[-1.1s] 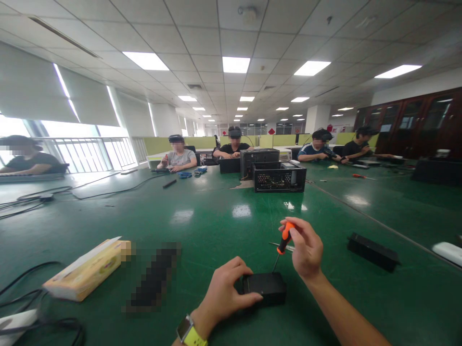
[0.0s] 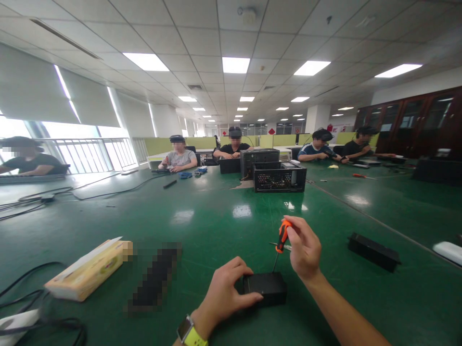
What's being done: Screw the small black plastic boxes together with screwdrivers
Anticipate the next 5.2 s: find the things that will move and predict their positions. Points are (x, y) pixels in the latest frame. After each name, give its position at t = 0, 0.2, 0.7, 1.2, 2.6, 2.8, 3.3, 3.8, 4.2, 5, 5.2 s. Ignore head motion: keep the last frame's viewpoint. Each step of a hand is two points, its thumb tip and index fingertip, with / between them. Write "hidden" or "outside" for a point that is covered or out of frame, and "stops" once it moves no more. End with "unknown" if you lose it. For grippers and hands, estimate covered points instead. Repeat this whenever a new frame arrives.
orange and black screwdriver: (282, 244) (281, 245) (280, 245) (276, 251) (275, 255) (274, 255) (279, 245) stops
right hand: (289, 228)/(283, 220) (281, 230)/(283, 221) (279, 232)/(282, 220) (279, 233)/(282, 222) (283, 238)/(278, 227) (278, 238)/(276, 228) (285, 232)/(283, 220) (286, 228)/(284, 218) (285, 230)/(282, 219) (285, 229)/(280, 218) (284, 231)/(281, 222)

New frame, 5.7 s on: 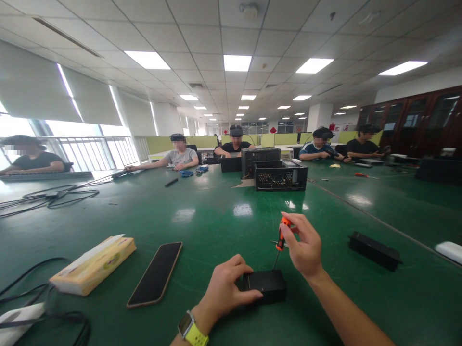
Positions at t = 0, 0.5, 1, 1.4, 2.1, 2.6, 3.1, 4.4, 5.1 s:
orange and black screwdriver: (281, 241) (281, 242) (281, 243) (281, 240) (282, 241) (283, 241) (284, 243) (281, 241) (302, 239)
right hand: (284, 228)/(281, 216) (290, 225)/(284, 216) (281, 228)/(280, 218) (284, 226)/(281, 214) (284, 226)/(282, 218) (287, 226)/(283, 216) (297, 225)/(285, 217) (285, 228)/(282, 218) (294, 245)/(296, 236)

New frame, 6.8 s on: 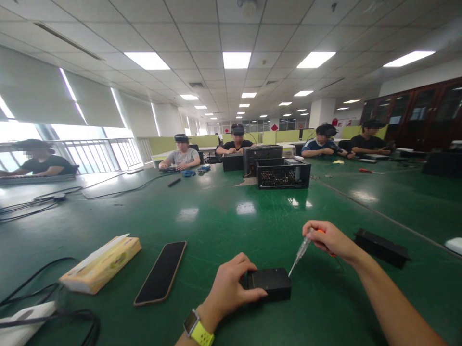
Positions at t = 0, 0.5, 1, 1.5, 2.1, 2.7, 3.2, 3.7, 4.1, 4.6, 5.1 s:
orange and black screwdriver: (321, 235) (320, 241) (315, 253) (332, 249) (282, 281) (319, 265) (350, 252) (377, 240) (291, 239) (285, 247) (302, 240)
clear tester screwdriver: (302, 249) (301, 260) (298, 268) (328, 244) (344, 268) hidden hidden hidden (285, 243) (276, 250) (288, 259)
small black plastic box: (269, 284) (268, 285) (266, 287) (264, 285) (262, 285) (312, 221) (339, 216) (340, 220) stops
small black plastic box: (381, 248) (381, 248) (381, 248) (381, 248) (381, 248) (381, 248) (381, 248) (371, 250) (282, 295) (267, 287) (261, 284)
left hand: (267, 296)/(258, 276) (266, 296)/(258, 276) (263, 294)/(257, 277) (263, 293)/(257, 277) (267, 299)/(256, 277) (257, 277)/(255, 266) (256, 276)/(255, 267) (259, 278)/(257, 269) (273, 316)/(262, 254) (264, 294)/(265, 272) (259, 291)/(262, 273)
right hand: (306, 235)/(306, 238) (305, 247)/(307, 250) (301, 259)/(304, 263) (311, 223)/(318, 232) (280, 296)/(283, 283) (318, 227)/(321, 224) (345, 218)/(351, 217) (370, 257)/(362, 251) (278, 255)/(286, 252) (274, 257)/(279, 250) (309, 207)/(308, 204)

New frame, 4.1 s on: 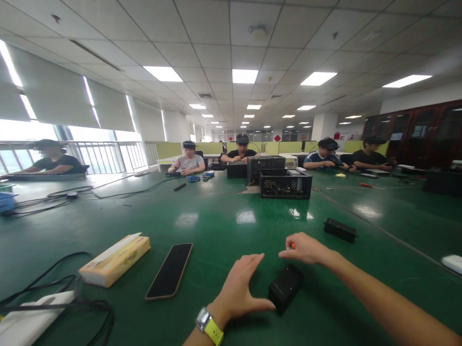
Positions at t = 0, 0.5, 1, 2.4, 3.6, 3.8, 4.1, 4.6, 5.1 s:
orange and black screwdriver: (293, 246) (286, 254) (303, 245) (291, 247) (285, 245) stops
clear tester screwdriver: (287, 249) (279, 256) (290, 255) stops
small black plastic box: (286, 287) (272, 283) (267, 280) (270, 286) stops
left hand: (275, 315)/(265, 258) (266, 296)/(268, 275) (262, 293)/(265, 276) (263, 299)/(268, 281) stops
right hand: (281, 260)/(288, 258) (276, 263)/(281, 257) (310, 215)/(309, 212) (287, 224)/(285, 221) (287, 228)/(287, 222) (292, 226)/(287, 220) (291, 229)/(288, 220) (286, 232)/(285, 222) (290, 231)/(288, 220)

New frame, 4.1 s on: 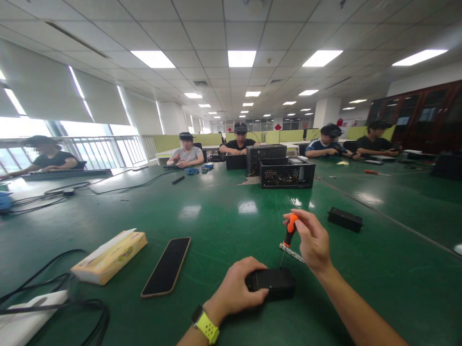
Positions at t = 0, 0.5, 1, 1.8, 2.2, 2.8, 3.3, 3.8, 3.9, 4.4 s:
orange and black screwdriver: (288, 238) (286, 238) (289, 238) (282, 248) stops
clear tester screwdriver: (295, 255) (295, 255) (295, 255) (295, 255) (295, 255) (295, 255) (295, 255) (295, 255) (295, 255) (305, 250)
right hand: (294, 221)/(290, 211) (288, 225)/(287, 214) (293, 224)/(290, 212) (288, 232)/(285, 218) (282, 237)/(281, 221) (288, 233)/(282, 219) (285, 235)/(282, 219) (292, 230)/(284, 217) (289, 232)/(283, 220) (283, 233)/(281, 219)

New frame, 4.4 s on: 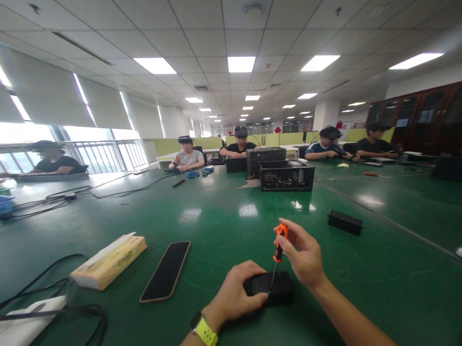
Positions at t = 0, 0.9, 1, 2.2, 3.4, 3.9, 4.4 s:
orange and black screwdriver: (279, 252) (324, 235) (315, 240) (337, 257) (300, 279) (335, 284) hidden
clear tester screwdriver: (300, 254) (313, 250) (300, 251) (311, 264) (303, 254) stops
small black plastic box: (270, 288) (271, 287) (270, 287) (270, 286) (273, 284) (311, 286) hidden
left hand: (267, 297)/(270, 280) (266, 297)/(268, 278) (266, 298)/(268, 278) (265, 296)/(267, 278) (268, 299)/(270, 278) (265, 288)/(265, 269) (261, 282)/(262, 269)
right hand: (281, 236)/(279, 222) (304, 231)/(296, 223) (301, 234)/(296, 225) (320, 255)/(320, 258) (284, 300)/(278, 265) (323, 298)/(317, 281) unknown

